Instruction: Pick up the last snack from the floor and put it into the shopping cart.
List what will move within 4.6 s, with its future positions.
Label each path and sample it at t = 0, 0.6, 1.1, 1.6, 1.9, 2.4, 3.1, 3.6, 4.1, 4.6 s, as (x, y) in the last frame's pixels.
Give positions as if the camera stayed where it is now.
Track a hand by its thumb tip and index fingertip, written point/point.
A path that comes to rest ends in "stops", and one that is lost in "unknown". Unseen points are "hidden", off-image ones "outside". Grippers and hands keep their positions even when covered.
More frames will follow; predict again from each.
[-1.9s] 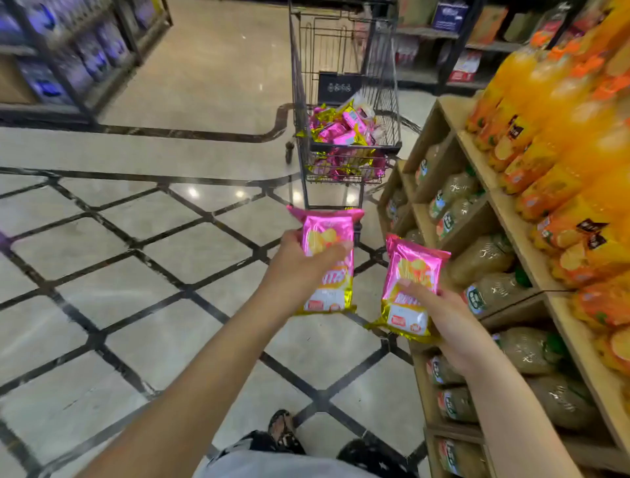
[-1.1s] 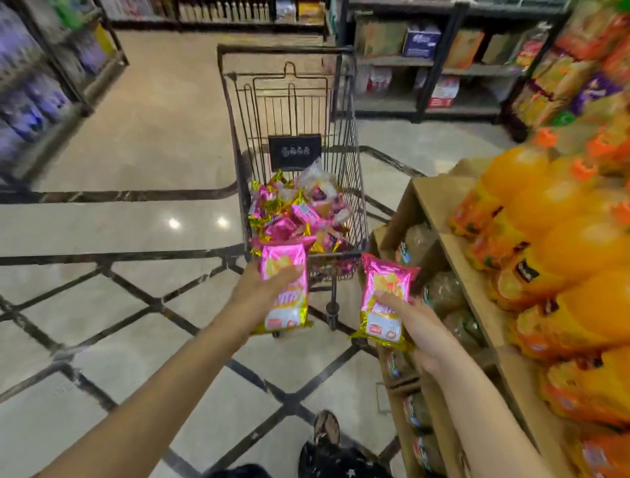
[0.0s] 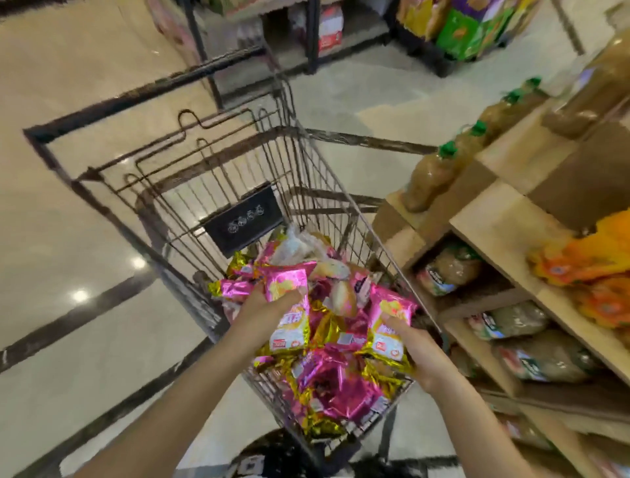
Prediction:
left hand: (305, 284)/(279, 284) (391, 367)/(360, 309) outside outside outside outside unknown
right hand: (376, 315)/(373, 333) (442, 399)/(480, 403) outside outside outside outside unknown

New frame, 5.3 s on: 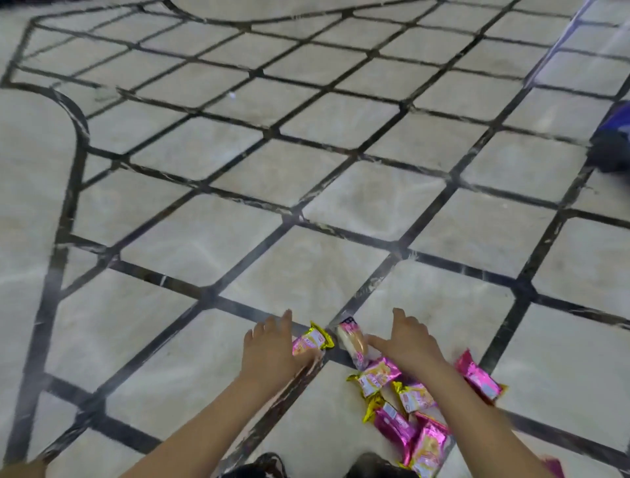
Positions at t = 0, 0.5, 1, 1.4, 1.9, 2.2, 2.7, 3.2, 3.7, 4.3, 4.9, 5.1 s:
pink and gold snack packet: (310, 342) (303, 349) (299, 271) outside hidden hidden hidden hidden hidden hidden hidden hidden
bread bun in clear wrapper with pink label: (352, 342) (351, 338) (361, 267) outside hidden hidden hidden hidden hidden hidden hidden hidden
left hand: (323, 350)/(288, 307) (311, 360)/(297, 347) (311, 280)/(290, 271) outside unknown
right hand: (363, 331)/(395, 312) (345, 347)/(367, 345) (353, 268)/(368, 267) outside unknown

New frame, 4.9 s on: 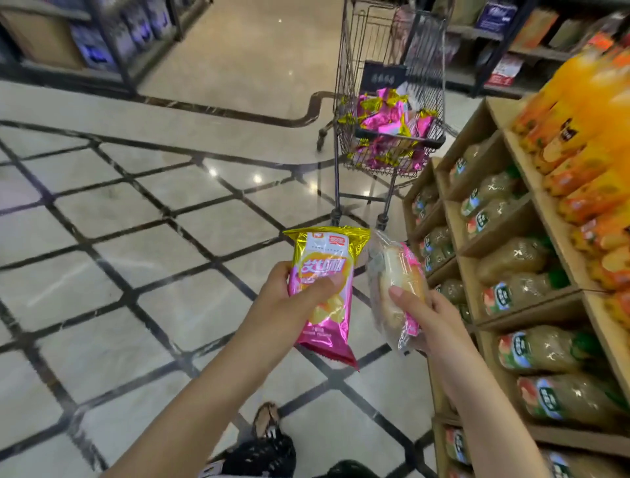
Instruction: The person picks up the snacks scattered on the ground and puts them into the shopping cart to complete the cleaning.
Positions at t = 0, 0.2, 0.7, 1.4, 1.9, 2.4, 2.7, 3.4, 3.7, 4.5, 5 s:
pink and gold snack packet: (324, 291) (326, 209) (399, 106) (395, 37) outside (401, 9) (395, 39) (380, 56) (386, 51) hidden hidden
bread bun in clear wrapper with pink label: (400, 291) (402, 237) (458, 128) (450, 55) (427, 24) (440, 21) (421, 57) (416, 70) (415, 72) hidden hidden
left hand: (337, 274)/(323, 264) (337, 207)/(326, 205) (401, 112)/(389, 113) (397, 47)/(389, 49) (389, 11)/(382, 14) (403, 20)/(395, 24) (395, 52)/(390, 54) (387, 75)/(382, 72) (396, 75)/(407, 75) (315, 120)/(348, 131) (259, 154)/(286, 177)
right hand: (388, 294)/(394, 291) (390, 240)/(399, 248) (453, 128)/(450, 148) (446, 53)/(446, 80) (425, 29)/(426, 51) (435, 27)/(438, 42) (414, 65)/(421, 79) (402, 83)/(418, 102) (400, 87)/(414, 107) (286, 137)/(275, 166) (218, 165)/(181, 194)

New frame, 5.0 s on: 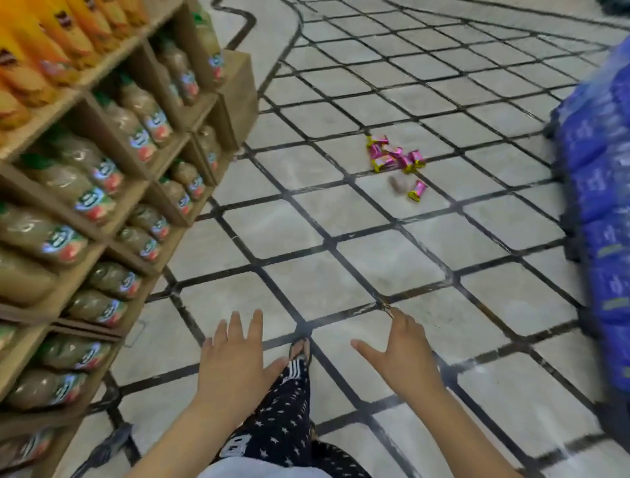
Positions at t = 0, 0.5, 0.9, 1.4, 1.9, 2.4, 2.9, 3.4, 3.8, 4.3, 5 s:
brown pastry in clear printed wrapper: (399, 184) (399, 184) (399, 184) (399, 184) (399, 184) (399, 184) (399, 184) (398, 185) (399, 183) (416, 127) (481, 25)
pink and gold snack packet: (418, 190) (418, 190) (418, 190) (418, 190) (418, 190) (418, 190) (418, 190) (416, 190) (414, 192) (440, 133) (507, 47)
left hand: (290, 349)/(258, 301) (331, 215)/(314, 182) (346, 151)/(331, 126) (380, 86)/(368, 69) (388, 66)/(377, 58) (405, 103)/(394, 102) (405, 168)/(390, 163) (405, 179)/(389, 176) (403, 181)/(395, 175) (418, 127)/(413, 122) (484, 24)/(476, 17)
right hand: (351, 337)/(393, 303) (394, 233)/(436, 228) (408, 178)/(446, 181) (430, 105)/(455, 116) (434, 79)/(455, 93) (434, 109)/(447, 121) (416, 177)/(430, 183) (417, 179)/(425, 196) (409, 187)/(415, 192) (437, 127)/(444, 131) (502, 39)/(514, 44)

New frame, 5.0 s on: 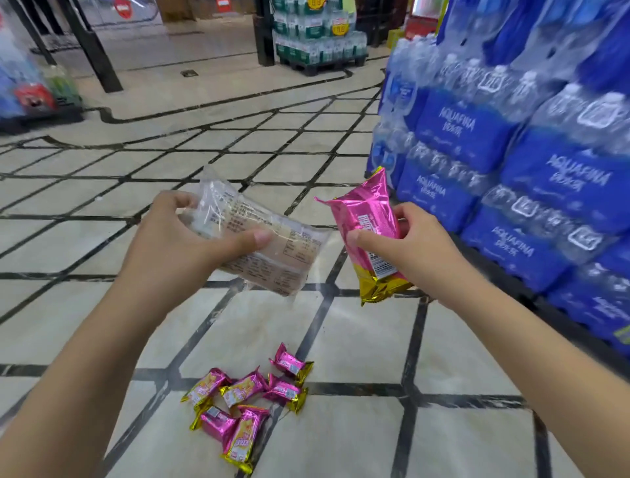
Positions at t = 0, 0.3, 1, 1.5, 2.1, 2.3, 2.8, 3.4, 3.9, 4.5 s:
pink and gold snack packet: (372, 237) outside hidden hidden hidden hidden hidden hidden hidden hidden
right hand: (346, 227)/(374, 211) outside/(525, 37) unknown

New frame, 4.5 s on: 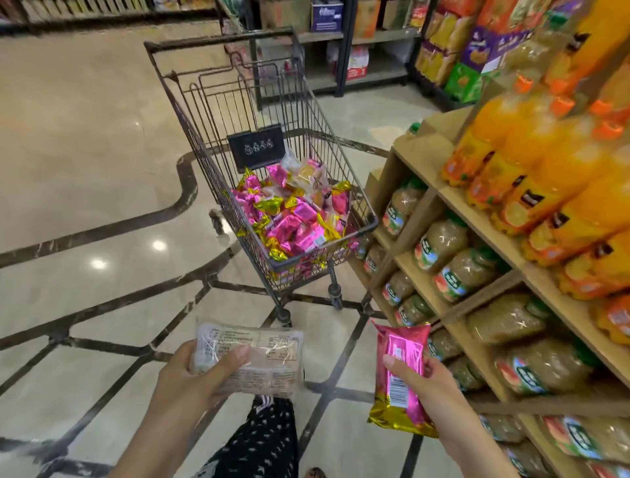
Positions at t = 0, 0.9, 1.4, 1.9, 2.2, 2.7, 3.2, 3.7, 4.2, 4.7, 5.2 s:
brown pastry in clear printed wrapper: (250, 360) (263, 146) (260, 127) (260, 139) hidden hidden hidden hidden hidden hidden hidden
pink and gold snack packet: (402, 378) (353, 178) (332, 169) (313, 180) hidden hidden hidden hidden hidden hidden hidden
left hand: (247, 352)/(236, 340) (260, 134)/(253, 144) (262, 119)/(251, 125) (271, 123)/(257, 130) (293, 143)/(300, 146) (309, 283)/(349, 260) outside outside outside unknown
right hand: (379, 358)/(392, 354) (339, 167)/(350, 173) (321, 157)/(330, 171) (318, 167)/(338, 189) (325, 189)/(360, 220) (324, 344)/(369, 404) outside outside outside unknown

